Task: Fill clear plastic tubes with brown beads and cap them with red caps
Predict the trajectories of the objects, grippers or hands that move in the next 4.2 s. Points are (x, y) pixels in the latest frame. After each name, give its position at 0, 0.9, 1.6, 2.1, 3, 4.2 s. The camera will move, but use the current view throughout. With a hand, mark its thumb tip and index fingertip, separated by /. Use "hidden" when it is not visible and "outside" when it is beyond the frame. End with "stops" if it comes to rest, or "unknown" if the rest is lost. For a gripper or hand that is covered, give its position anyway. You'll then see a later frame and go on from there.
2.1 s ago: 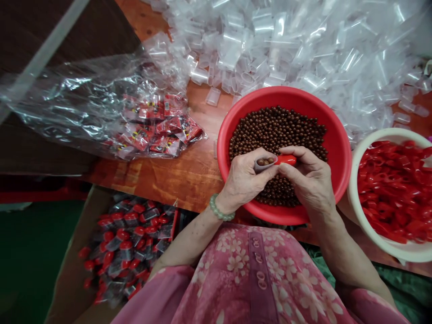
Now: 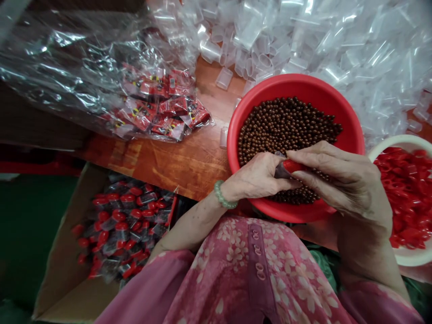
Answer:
clear plastic tube: (282, 170) (283, 164) (278, 160) (275, 164) (273, 158) (271, 167)
red plastic cap: (292, 166) (290, 155) (283, 151) (286, 146) (278, 143) (280, 150)
left hand: (304, 187)/(281, 187) (300, 180)/(284, 181) (314, 180)/(288, 176) (293, 127)/(295, 161) (271, 128)/(280, 141) (286, 114)/(280, 169)
right hand: (295, 176)/(282, 161) (271, 189)/(279, 143) (265, 175)/(276, 138) (260, 174)/(285, 127) (261, 169)/(277, 126) (260, 176)/(278, 134)

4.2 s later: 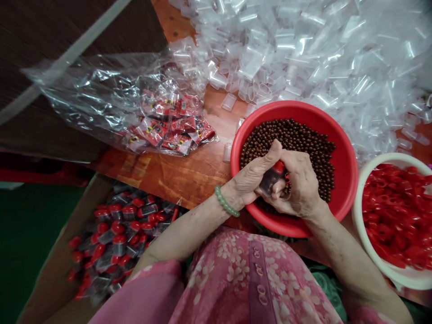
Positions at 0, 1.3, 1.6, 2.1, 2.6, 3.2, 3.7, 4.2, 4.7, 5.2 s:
clear plastic tube: (270, 181) (264, 184) (263, 187) (223, 210) hidden hidden hidden hidden hidden hidden
red plastic cap: (278, 167) (273, 173) (273, 174) (222, 182) hidden hidden hidden hidden hidden hidden
clear plastic tube: hidden hidden hidden (279, 175) (279, 175) (278, 173) (272, 166) (265, 173) (276, 172) (272, 171)
red plastic cap: hidden hidden hidden (280, 189) (292, 176) hidden hidden hidden hidden hidden
left hand: (282, 136)/(279, 183) (291, 154)/(280, 178) (291, 154)/(278, 179) (238, 184)/(239, 188) unknown
right hand: (261, 189)/(275, 153) (253, 201)/(272, 158) (252, 202)/(273, 158) (261, 206)/(276, 159) (296, 173)/(292, 166) (275, 180)/(272, 171) (277, 171)/(273, 172) (261, 187)/(254, 172) (276, 186)/(261, 165) (278, 179)/(277, 167)

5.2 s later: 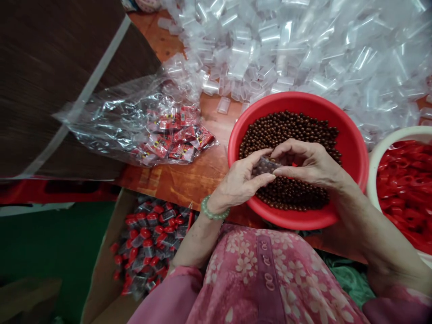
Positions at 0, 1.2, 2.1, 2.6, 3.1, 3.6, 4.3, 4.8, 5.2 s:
red plastic cap: hidden (292, 168) (308, 142) (296, 152) (290, 150) (278, 141) (280, 151) (282, 156) (291, 137)
left hand: (275, 177)/(275, 152) (273, 176)/(275, 151) (272, 172)/(275, 152) (279, 171)/(281, 159) (276, 170)/(279, 161) (280, 177)/(272, 160) (270, 182)/(275, 150) (270, 182)/(276, 150) (277, 174)/(276, 156)
right hand: (272, 174)/(271, 162) (291, 172)/(292, 165) (301, 146)/(305, 135) (292, 152)/(303, 142) (283, 159)/(288, 129) (277, 144)/(270, 123) (272, 163)/(271, 162) (273, 172)/(277, 166) (288, 132)/(276, 135)

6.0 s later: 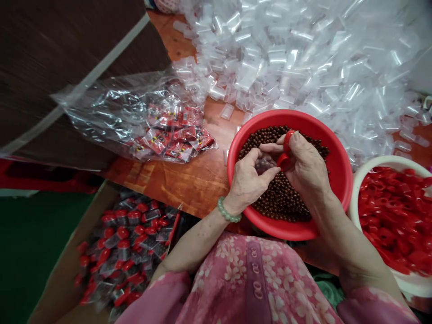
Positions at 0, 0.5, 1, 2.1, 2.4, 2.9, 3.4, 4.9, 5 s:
clear plastic tube: (265, 165) (270, 164) (250, 154) (263, 161) (261, 161) (262, 164) (261, 160) (260, 169) (260, 170)
red plastic cap: (286, 150) (283, 162) (264, 156) (271, 151) (267, 153) (267, 156) (265, 151) (262, 156) (262, 158)
left hand: (280, 168)/(272, 159) (272, 169)/(277, 160) (267, 159)/(257, 148) (278, 168)/(273, 161) (273, 167)/(270, 163) (274, 170)/(271, 166) (283, 164)/(277, 162) (264, 139)/(263, 158) (265, 139)/(264, 158)
right hand: (292, 129)/(280, 143) (279, 139)/(273, 136) (264, 162)/(254, 143) (272, 158)/(270, 146) (267, 161)/(263, 151) (269, 163)/(263, 151) (260, 172)/(261, 140) (254, 172)/(258, 152) (252, 174)/(258, 152)

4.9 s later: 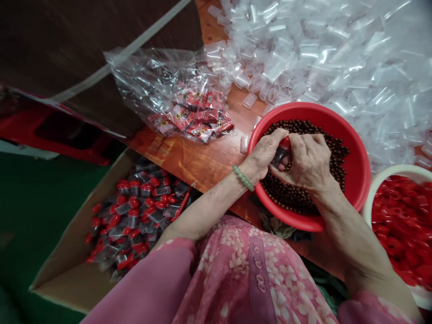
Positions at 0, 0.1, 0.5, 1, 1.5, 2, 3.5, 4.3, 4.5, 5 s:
clear plastic tube: (280, 156) (280, 157) (202, 177) hidden hidden hidden hidden hidden hidden hidden
red plastic cap: (285, 143) (284, 145) (204, 163) hidden hidden hidden hidden hidden hidden hidden
clear plastic tube: (244, 144) (244, 144) (244, 144) (244, 144) hidden hidden (261, 159) (267, 159) (268, 159) (271, 159)
left hand: (290, 126)/(285, 145) (290, 126)/(287, 145) (194, 152)/(215, 154) (179, 165)/(185, 161) (247, 138)/(248, 140) (254, 152)/(259, 142) (275, 113)/(273, 113) (227, 157)/(230, 155) (236, 150)/(240, 141) (255, 155)/(266, 137)
right hand: (273, 159)/(280, 139) (271, 160)/(280, 140) (273, 164)/(284, 131) (290, 152)/(294, 146) (283, 156)/(287, 157) (280, 159)/(282, 156) (256, 149)/(261, 144) (295, 145)/(291, 152) (283, 155)/(277, 160) (268, 163)/(263, 159)

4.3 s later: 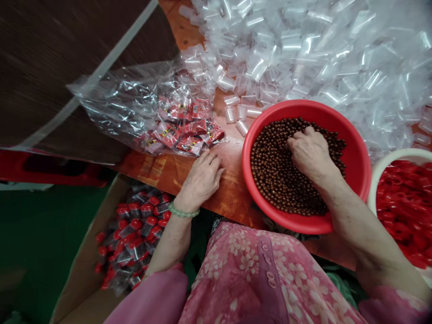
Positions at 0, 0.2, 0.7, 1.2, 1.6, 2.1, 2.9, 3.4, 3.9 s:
clear plastic tube: (263, 165) (265, 164) (268, 162) (283, 156) (279, 157) (282, 157) (283, 158) (279, 153) (292, 171)
left hand: (222, 168)/(225, 164) (230, 162)/(233, 151) (250, 167)/(259, 147) (285, 166)/(290, 138) (289, 168)/(293, 145) (294, 169)/(292, 155) (298, 173)/(296, 157) (295, 174)/(294, 142) (303, 194)/(306, 169)
right hand: (290, 145)/(287, 152) (279, 156)/(274, 161) (265, 170)/(260, 166) (286, 167)/(279, 151) (287, 164)/(288, 151) (287, 169)/(296, 152) (292, 171)/(295, 157) (314, 159)/(310, 147) unknown

